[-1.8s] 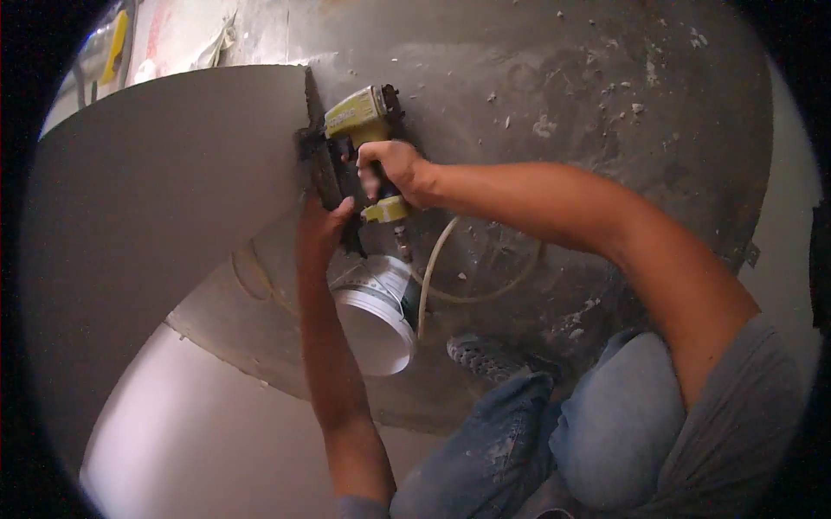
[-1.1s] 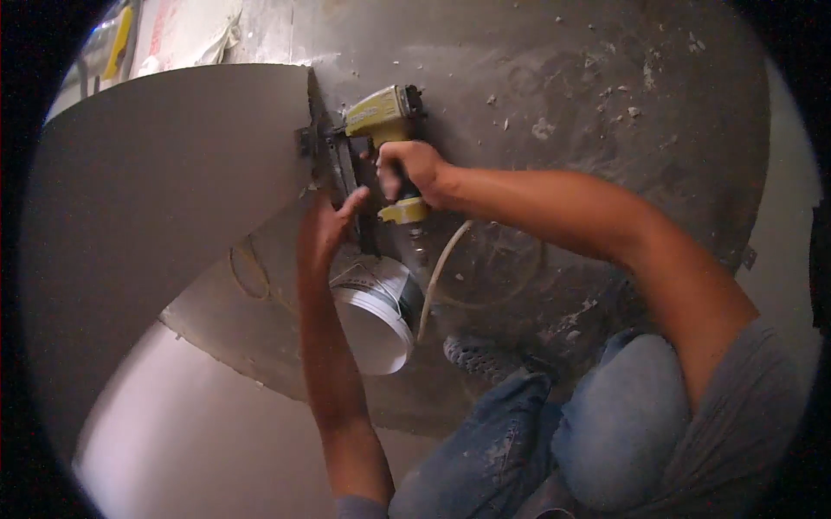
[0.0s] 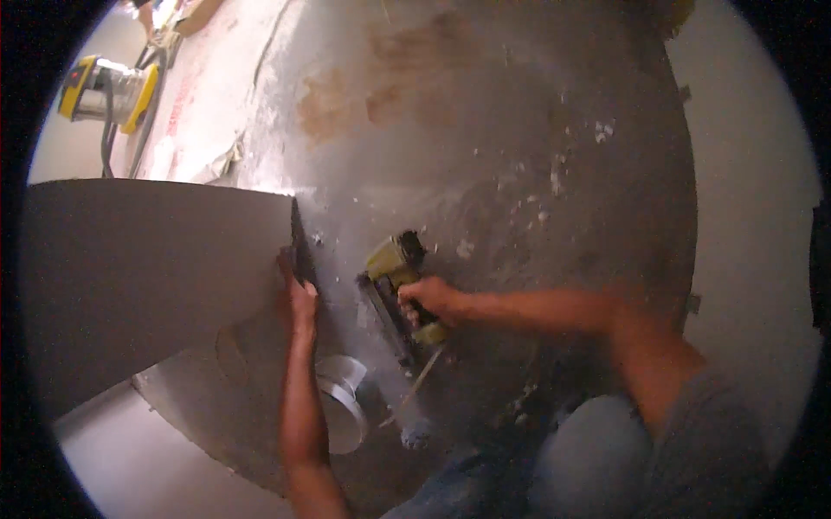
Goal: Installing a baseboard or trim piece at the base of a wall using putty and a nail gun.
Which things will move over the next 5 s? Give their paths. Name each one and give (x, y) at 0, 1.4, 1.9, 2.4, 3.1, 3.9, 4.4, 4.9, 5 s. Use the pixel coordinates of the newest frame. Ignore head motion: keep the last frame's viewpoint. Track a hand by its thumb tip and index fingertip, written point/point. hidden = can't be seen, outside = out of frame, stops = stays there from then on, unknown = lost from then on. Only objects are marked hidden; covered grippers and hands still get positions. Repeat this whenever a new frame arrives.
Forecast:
yellow pneumatic nail gun: (397, 283) (479, 260) (481, 255) (481, 256) (488, 256) (485, 240) (525, 291) (476, 161) (433, 149)
white plastic bucket: (338, 405) (338, 405) (320, 386) (321, 363) (326, 369) (327, 357) stops
left hand: (309, 278)/(288, 258) (301, 415)/(289, 412) (288, 407)/(272, 405) (287, 380)/(268, 382) (289, 384)/(274, 387) (320, 351)/(314, 344) (345, 324)/(344, 317) (319, 351)/(319, 350) (317, 366)/(316, 361)
right hand: (401, 300)/(407, 305) (480, 260)/(480, 265) (479, 261)/(481, 268) (480, 272)/(483, 276) (486, 267)/(491, 281) (487, 242)/(489, 244) (525, 300)/(529, 304) (508, 218)/(516, 190) (467, 182)/(468, 147)

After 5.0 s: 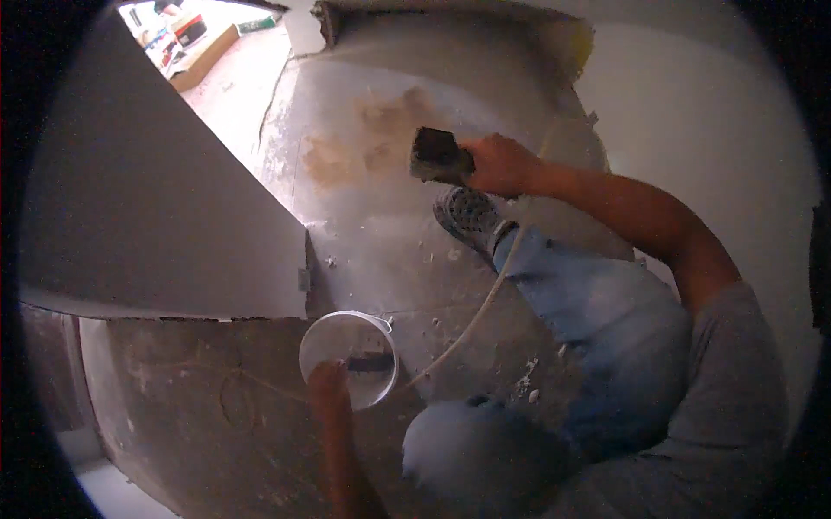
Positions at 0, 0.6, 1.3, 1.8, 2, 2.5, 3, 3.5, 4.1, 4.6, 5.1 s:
yellow pneumatic nail gun: (444, 158) (416, 140) stops
bunch of small metal clips: hidden (359, 236) (359, 196) (339, 205) (346, 218) (376, 251) (390, 249) (334, 238) (321, 221) stops
small metal mounting clip: hidden hidden hidden (355, 187) (349, 204) (292, 232) (298, 228) (331, 208) (311, 213) (298, 206) (316, 206)
left hand: (343, 366)/(340, 364) (353, 248)/(351, 232) (364, 198)/(358, 192) (348, 198)/(342, 201) (348, 208)/(351, 217) (373, 247)/(375, 263) (385, 245)/(386, 259) (335, 228)/(340, 236) (312, 215)/(316, 222) (302, 214)/(307, 220) (317, 214)/(320, 218)
right hand: (466, 174)/(462, 157) (414, 138)/(421, 138) (394, 157)/(400, 163) (356, 185)/(363, 194) (353, 196)/(360, 205) (305, 233)/(288, 235) (309, 225)/(294, 233) (340, 205)/(327, 205) (328, 210)/(320, 208) (313, 197)/(308, 194) (322, 193)/(316, 191)

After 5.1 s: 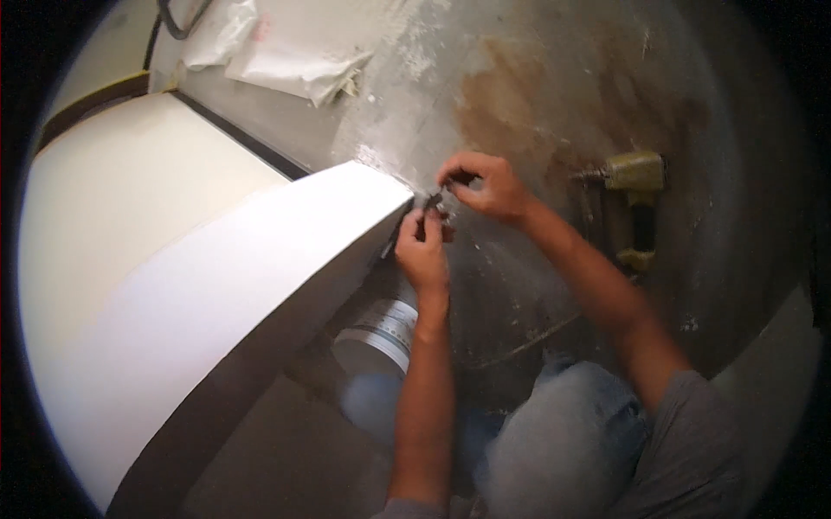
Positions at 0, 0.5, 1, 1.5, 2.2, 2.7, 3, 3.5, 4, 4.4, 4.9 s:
bunch of small metal clips: (426, 218) (462, 238) (430, 262) (411, 312) (424, 298) (432, 300) (435, 298) (444, 297) (448, 300) (451, 298) (456, 298)
small metal mounting clip: (435, 199) hidden hidden hidden hidden hidden hidden hidden (419, 183) (401, 181) hidden
left hand: (430, 211)/(433, 211) (461, 244)/(458, 242) (446, 271)/(438, 276) (415, 319)/(410, 317) (431, 306)/(418, 288) (436, 308)/(425, 289) (438, 306)/(426, 288) (446, 306)/(438, 293) (450, 306)/(442, 293) (453, 305)/(444, 291) (456, 308)/(448, 295)
right hand: (455, 185)/(446, 179) (471, 229)/(461, 223) (449, 270)/(432, 261) (443, 247)/(423, 214) (417, 236)/(393, 196) (409, 208)/(413, 203) (411, 201)/(417, 196) (416, 193)/(416, 190) (428, 185)/(429, 183) (412, 184)/(411, 182) (424, 200)/(419, 194)

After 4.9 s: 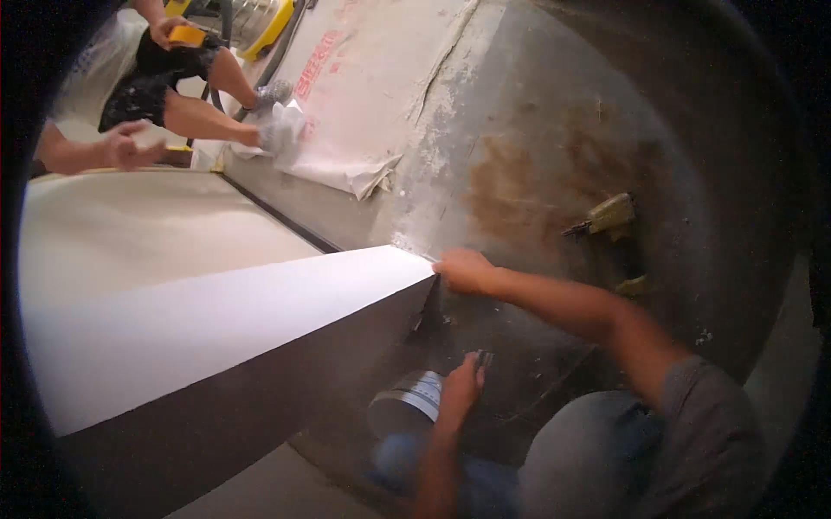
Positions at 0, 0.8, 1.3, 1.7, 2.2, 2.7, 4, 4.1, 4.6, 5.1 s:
right hand: (449, 277)/(444, 273) (470, 317)/(468, 310) (488, 327)/(483, 319) (498, 345)/(485, 338) (482, 358)/(479, 352) (486, 346)/(479, 339) (481, 363)/(465, 358) (482, 361)/(467, 354) stops

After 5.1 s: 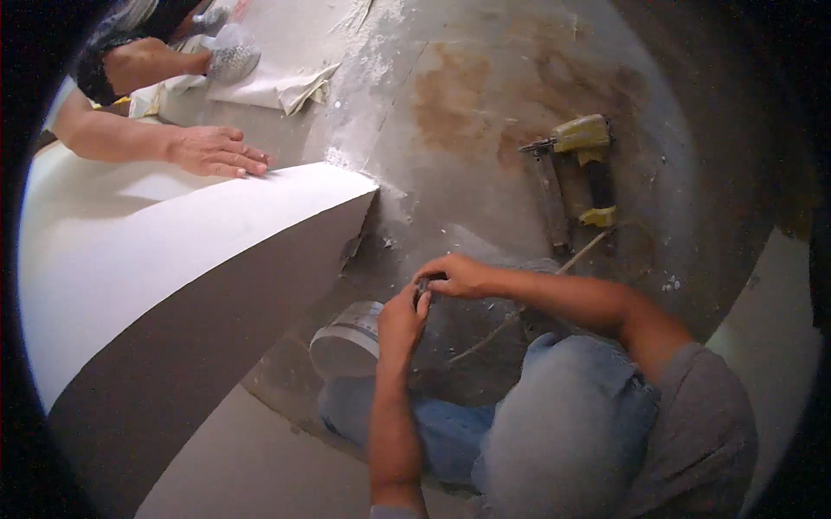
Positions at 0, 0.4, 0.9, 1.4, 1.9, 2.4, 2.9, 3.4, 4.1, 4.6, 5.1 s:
left hand: (426, 294)/(417, 291) (428, 294)/(418, 293) (429, 294)/(420, 287) (430, 294)/(422, 286) (430, 295)/(421, 290) (425, 285)/(416, 273) (403, 288)/(404, 287) (432, 299)/(422, 292) stops
right hand: (434, 287)/(417, 280) (435, 286)/(419, 279) (434, 287)/(420, 280) (434, 287)/(421, 278) (433, 287)/(420, 279) (422, 290)/(409, 282) (423, 292)/(413, 284) (438, 285)/(431, 280) stops

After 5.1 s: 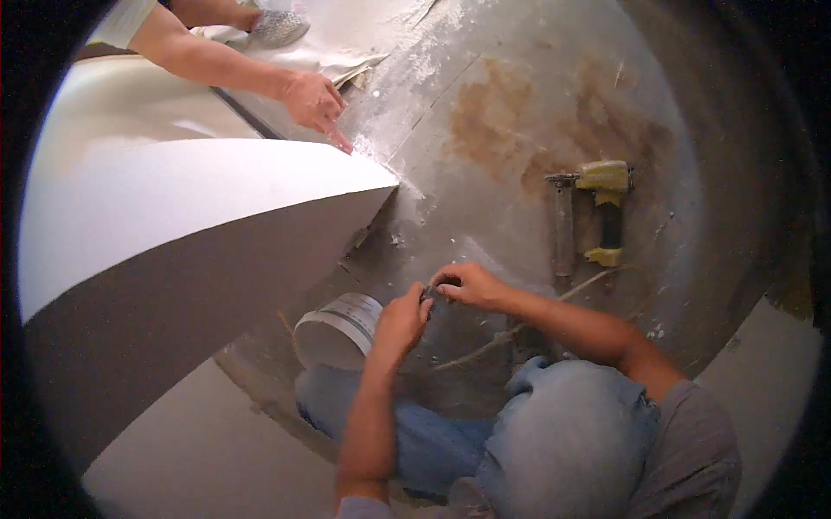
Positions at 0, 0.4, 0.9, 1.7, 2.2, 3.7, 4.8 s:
yellow pneumatic nail gun: (595, 208) (595, 208) (602, 196) (529, 324) (379, 380) (220, 215) (245, 220)
white plastic bucket: (338, 333) (338, 333) (338, 333) (334, 359) (260, 395) (207, 372) (123, 258)
bunch of small metal clips: (426, 293) (359, 336) (290, 379) hidden hidden hidden hidden
left hand: (428, 303)/(420, 295) (345, 351)/(346, 325) (288, 381)/(297, 371) (313, 365)/(321, 372) (276, 410)/(283, 402) (224, 394)/(233, 390) (131, 279)/(139, 282)
right hand: (441, 290)/(435, 284) (527, 252)/(521, 242) (609, 221)/(624, 217) (534, 363)/(545, 340) (394, 416)/(388, 399) (225, 237)/(227, 222) (243, 249)/(246, 232)

